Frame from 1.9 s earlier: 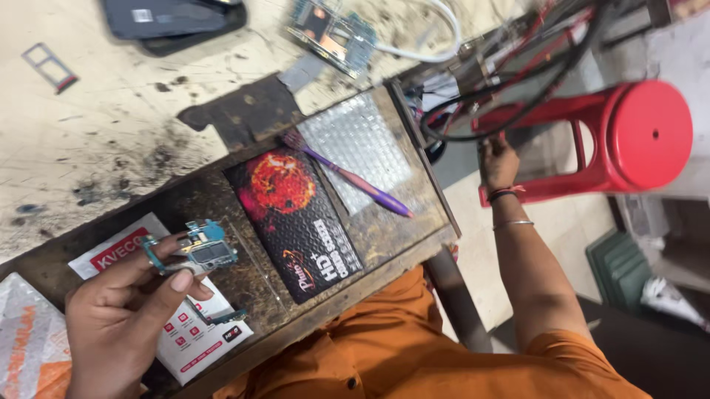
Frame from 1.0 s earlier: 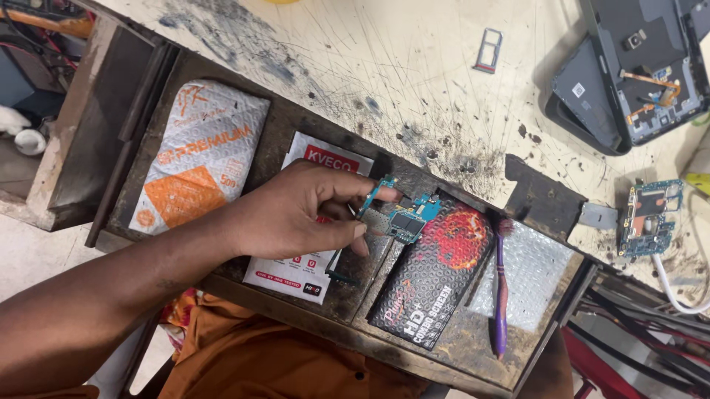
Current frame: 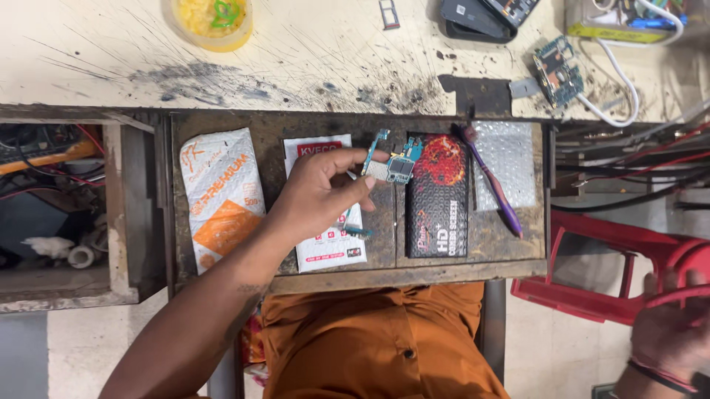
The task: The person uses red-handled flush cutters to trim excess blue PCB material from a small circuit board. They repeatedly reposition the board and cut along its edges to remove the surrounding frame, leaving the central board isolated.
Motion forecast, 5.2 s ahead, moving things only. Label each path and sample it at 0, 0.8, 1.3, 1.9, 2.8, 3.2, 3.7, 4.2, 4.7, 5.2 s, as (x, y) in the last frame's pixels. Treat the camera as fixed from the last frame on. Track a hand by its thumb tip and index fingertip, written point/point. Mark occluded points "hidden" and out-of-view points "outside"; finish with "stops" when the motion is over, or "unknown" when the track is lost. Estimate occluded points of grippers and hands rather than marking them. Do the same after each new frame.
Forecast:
small blue circuit board with thin frame: (390, 166) (388, 157) (379, 153) (378, 155) (380, 180) (389, 190) (389, 182) (390, 186) (386, 188) (384, 183)
red-handled flush cutters: (677, 296) (459, 187) (451, 179) (455, 178) (429, 211) (478, 220) (440, 211) (437, 210) (433, 209) (426, 203)
left hand: (371, 183)/(382, 160) (372, 174)/(375, 156) (363, 165)/(365, 149) (363, 168)/(365, 150) (372, 196)/(361, 180) (378, 197)/(381, 175) (378, 195)/(376, 183) (381, 198)/(380, 185) (381, 202)/(380, 188) (379, 204)/(377, 189)
right hand: outside/(696, 291) (441, 199)/(443, 177) (437, 190)/(442, 173) (442, 189)/(457, 181) (415, 233)/(438, 194) (481, 230)/(442, 201) (436, 232)/(448, 171) (433, 231)/(445, 172) (430, 227)/(441, 173) (423, 218)/(438, 166)

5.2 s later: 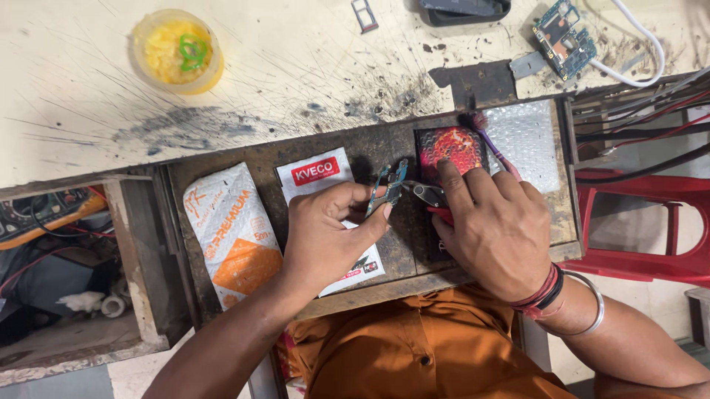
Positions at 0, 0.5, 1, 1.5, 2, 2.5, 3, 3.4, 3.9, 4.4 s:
small blue circuit board with thin frame: (389, 188) (389, 187) (396, 191) (401, 201) (404, 207) (403, 211) (404, 212) (406, 207) (389, 185) (393, 184)
red-handled flush cutters: (437, 202) (435, 200) (445, 204) (451, 211) (459, 223) (457, 227) (455, 230) (459, 232) (437, 249) (454, 212)
left hand: (388, 211)/(384, 195) (384, 209)/(380, 193) (385, 206)/(380, 188) (391, 211)/(386, 193) (393, 215)/(389, 199) (393, 214)/(387, 200) (394, 213)/(387, 201) (395, 212)/(388, 200) (378, 195)/(375, 181) (379, 193)/(378, 179)
right hand: (437, 218)/(444, 161) (436, 216)/(443, 166) (446, 222)/(449, 174) (455, 227)/(450, 183) (459, 238)/(447, 205) (459, 245)/(447, 210) (458, 247)/(448, 211) (451, 252)/(444, 221) (424, 257)/(417, 218) (440, 222)/(454, 188)

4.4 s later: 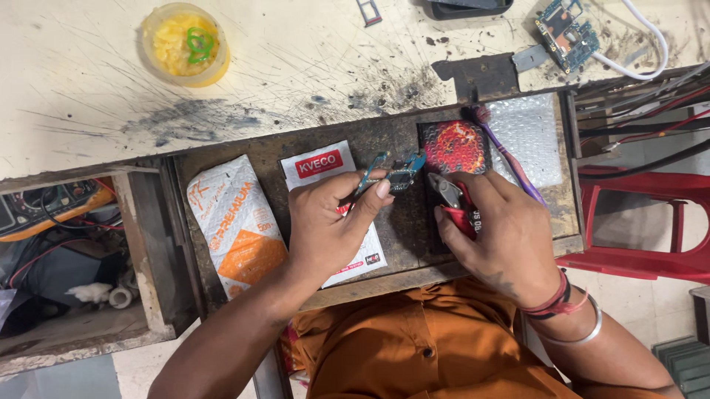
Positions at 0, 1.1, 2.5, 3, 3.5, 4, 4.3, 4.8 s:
small blue circuit board with thin frame: (397, 177) (388, 171) (377, 162) (375, 163) (379, 166) (380, 175) stops
red-handled flush cutters: (457, 205) (460, 202) (447, 204) (447, 203) (459, 193) (431, 187) stops
left hand: (383, 185)/(382, 173) (377, 179)/(375, 169) (375, 177)/(365, 164) (375, 179)/(364, 165) (380, 180)/(365, 167) (385, 187)/(372, 178) (387, 188)/(371, 185) (391, 194)/(371, 187)
right hand: (443, 215)/(457, 182) (443, 219)/(451, 198) (455, 211)/(447, 176) (459, 207)/(439, 169) (437, 227)/(460, 194) (422, 204)/(438, 159) (417, 204)/(435, 160) (416, 206)/(437, 167)

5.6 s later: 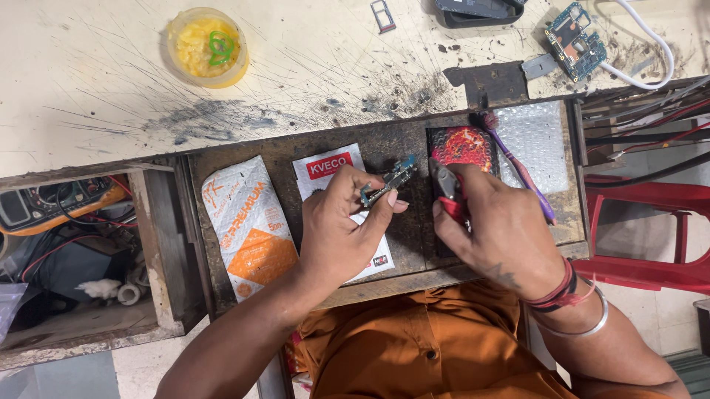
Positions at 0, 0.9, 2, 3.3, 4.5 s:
red-handled flush cutters: (451, 195) (462, 210) (442, 186) (442, 184) (442, 197)
left hand: (392, 193)/(380, 192) (389, 190)/(375, 187) (386, 192)/(373, 173) (396, 200)/(380, 187) (394, 192)/(400, 182)
right hand: (434, 210)/(455, 182) (437, 233)/(452, 219) (427, 190)/(449, 155) (432, 193)/(449, 148) (426, 201)/(435, 175)

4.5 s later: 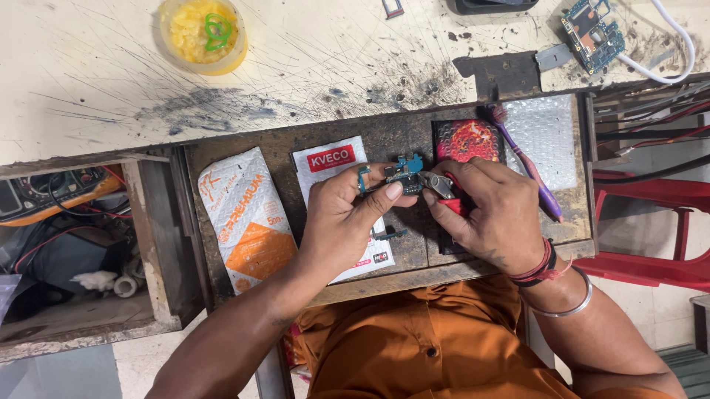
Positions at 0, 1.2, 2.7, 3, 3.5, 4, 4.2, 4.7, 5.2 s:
small blue circuit board with thin frame: (399, 178) (407, 183) (408, 187) (352, 144) (392, 169) (396, 172) (398, 173) (401, 178) (404, 181)
red-handled flush cutters: (446, 193) (453, 203) (455, 205) (432, 275) (458, 217) (486, 199) (484, 201) (473, 199) (462, 187)
left hand: (396, 187)/(403, 176) (402, 191)/(405, 180) (399, 194)/(403, 182) (356, 155)/(357, 145) (386, 174)/(390, 160) (391, 178)/(393, 169) (392, 179)/(392, 170) (396, 179)/(398, 165) (400, 181)/(403, 163)
right hand: (430, 197)/(439, 170) (435, 207)/(442, 183) (449, 209)/(455, 179) (420, 266)/(424, 231) (440, 243)/(440, 198) (461, 197)/(463, 183) (468, 203)/(465, 182) (475, 198)/(466, 164) (469, 195)/(459, 152)

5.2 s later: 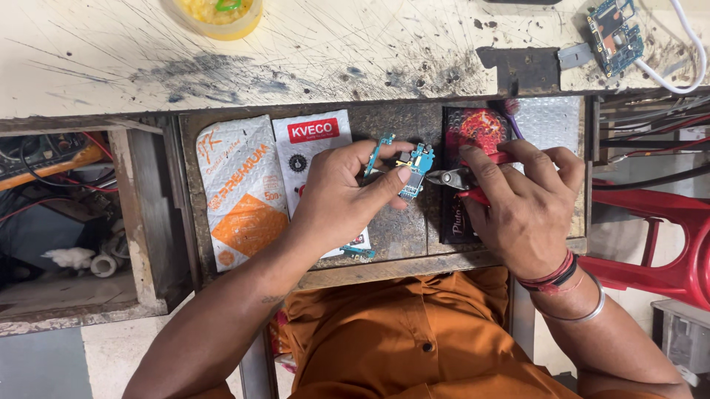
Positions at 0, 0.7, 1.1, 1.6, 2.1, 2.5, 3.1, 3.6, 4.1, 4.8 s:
small blue circuit board with thin frame: (410, 172) (412, 175) (414, 179) (416, 180) (419, 180) (420, 180) (423, 181) (425, 183) (422, 177) (424, 182)
red-handled flush cutters: (467, 182) (463, 184) (467, 188) (468, 191) (467, 193) (466, 194) (468, 197) (469, 201) (465, 212) (464, 219)
left hand: (407, 172)/(411, 153) (410, 175)/(414, 155) (412, 179)/(419, 157) (414, 180)/(420, 160) (419, 187)/(421, 167) (418, 184)/(422, 165) (420, 185)/(425, 163) (423, 187)/(425, 162) (420, 183)/(422, 156) (421, 187)/(425, 162)
right hand: (473, 191)/(468, 146) (472, 188)/(466, 149) (473, 192)/(469, 155) (471, 184)/(474, 166) (471, 194)/(473, 175) (469, 195)/(470, 172) (463, 196)/(472, 181) (461, 199)/(471, 185) (467, 213)/(465, 192) (461, 221)/(461, 201)

